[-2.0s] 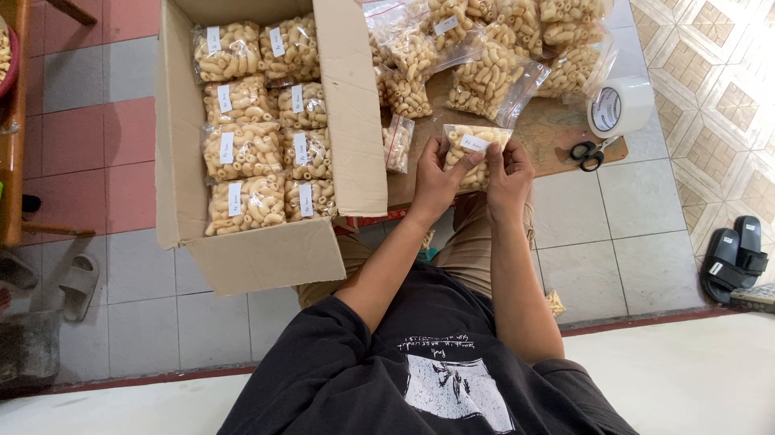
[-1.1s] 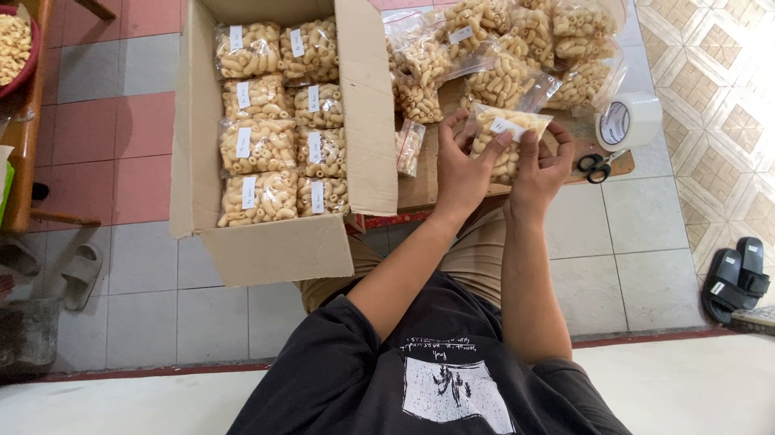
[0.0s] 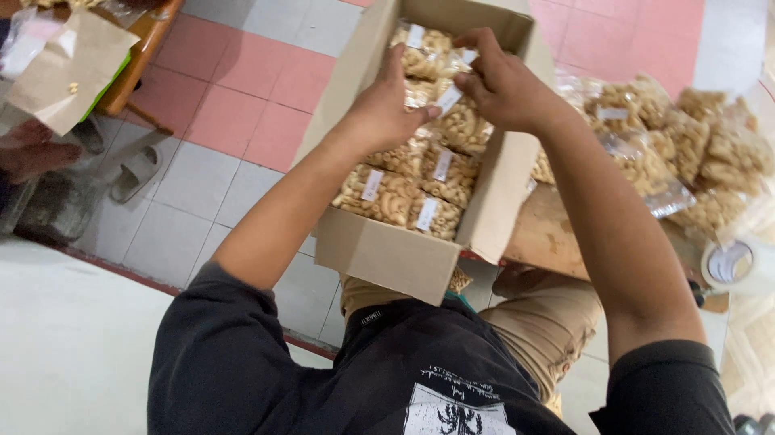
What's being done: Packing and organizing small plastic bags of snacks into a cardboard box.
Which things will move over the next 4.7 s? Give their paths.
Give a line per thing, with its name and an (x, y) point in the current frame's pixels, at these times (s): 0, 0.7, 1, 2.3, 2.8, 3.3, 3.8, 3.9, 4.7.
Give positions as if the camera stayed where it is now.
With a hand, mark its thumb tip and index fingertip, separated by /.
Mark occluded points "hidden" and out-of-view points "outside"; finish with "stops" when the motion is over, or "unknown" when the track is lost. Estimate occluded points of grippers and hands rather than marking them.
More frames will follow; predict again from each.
clear labeled bag of macaroni snacks: (460, 106) (459, 120) (459, 118) (457, 116) (468, 120) stops
clear labeled bag of macaroni snacks: (636, 163) (636, 163) (636, 163) (636, 163) (636, 163) (636, 163) (636, 163) (637, 178) (629, 193)
left hand: (439, 108)/(399, 42) (423, 123)/(412, 87) (412, 138)/(429, 79) (449, 105)/(450, 53) (622, 168)/(689, 67) (619, 249)/(627, 210) (596, 276)/(588, 253) (601, 277)/(592, 254) (594, 261)/(592, 219)
right hand: (459, 75)/(458, 49) (444, 89)/(438, 76) (442, 104)/(439, 68) (452, 125)/(443, 74) (645, 144)/(670, 97) (675, 203)/(711, 172) (651, 218)/(707, 208) (644, 213)/(676, 200) (622, 233)/(630, 224)

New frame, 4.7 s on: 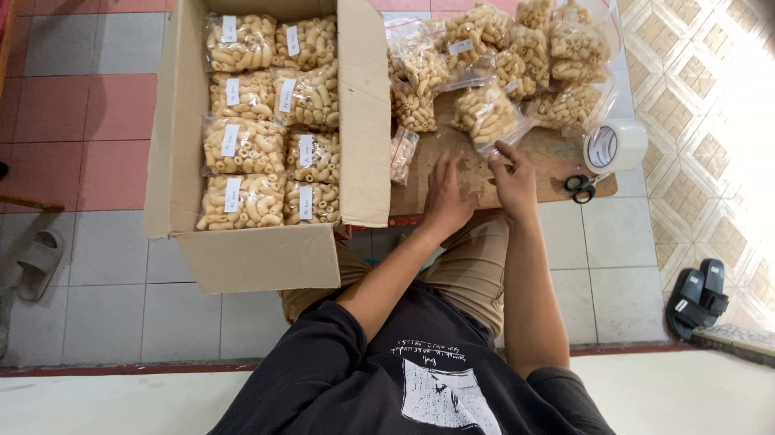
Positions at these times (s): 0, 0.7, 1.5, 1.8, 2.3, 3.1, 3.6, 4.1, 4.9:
clear labeled bag of macaroni snacks: (489, 116) (487, 190) (475, 177) (479, 171) (478, 192) (481, 184) (481, 183) (491, 186) (486, 172)
left hand: (475, 190)/(462, 152) (478, 170)/(486, 177) (468, 168)/(473, 162) (476, 182)/(466, 153) (487, 194)/(480, 160) (487, 189)/(472, 156) (486, 184)/(473, 160) (495, 187)/(479, 176) (488, 179)/(474, 149)
right hand: (492, 156)/(499, 144) (491, 187)/(494, 184) (491, 163)/(488, 174) (537, 159)/(549, 151) (502, 173)/(485, 164) (505, 170)/(514, 158) (513, 163)/(505, 169) (527, 165)/(516, 175) (512, 168)/(515, 159)

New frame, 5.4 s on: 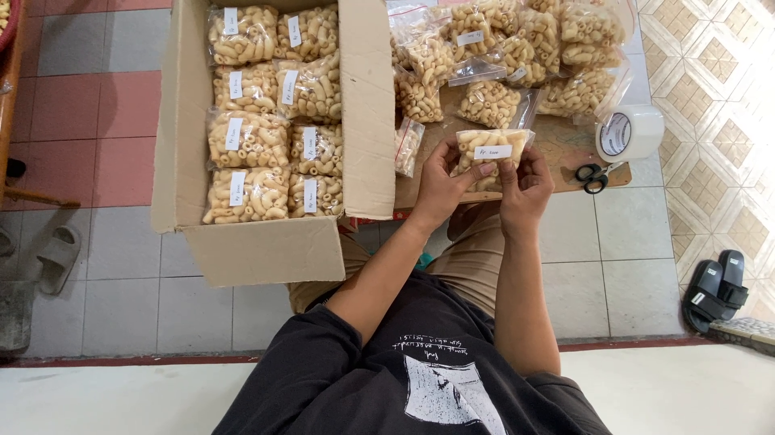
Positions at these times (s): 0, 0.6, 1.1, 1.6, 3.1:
clear labeled bag of macaroni snacks: (490, 157) (493, 144) (444, 97) (284, 103) (302, 146)
left hand: (492, 165)/(476, 141) (497, 158)/(471, 132) (430, 149)/(378, 90) (242, 132)/(194, 52) (293, 173)/(282, 117)
right hand: (505, 159)/(510, 148) (507, 148)/(513, 135) (467, 87)/(471, 76) (286, 87)/(270, 46) (316, 166)/(296, 127)

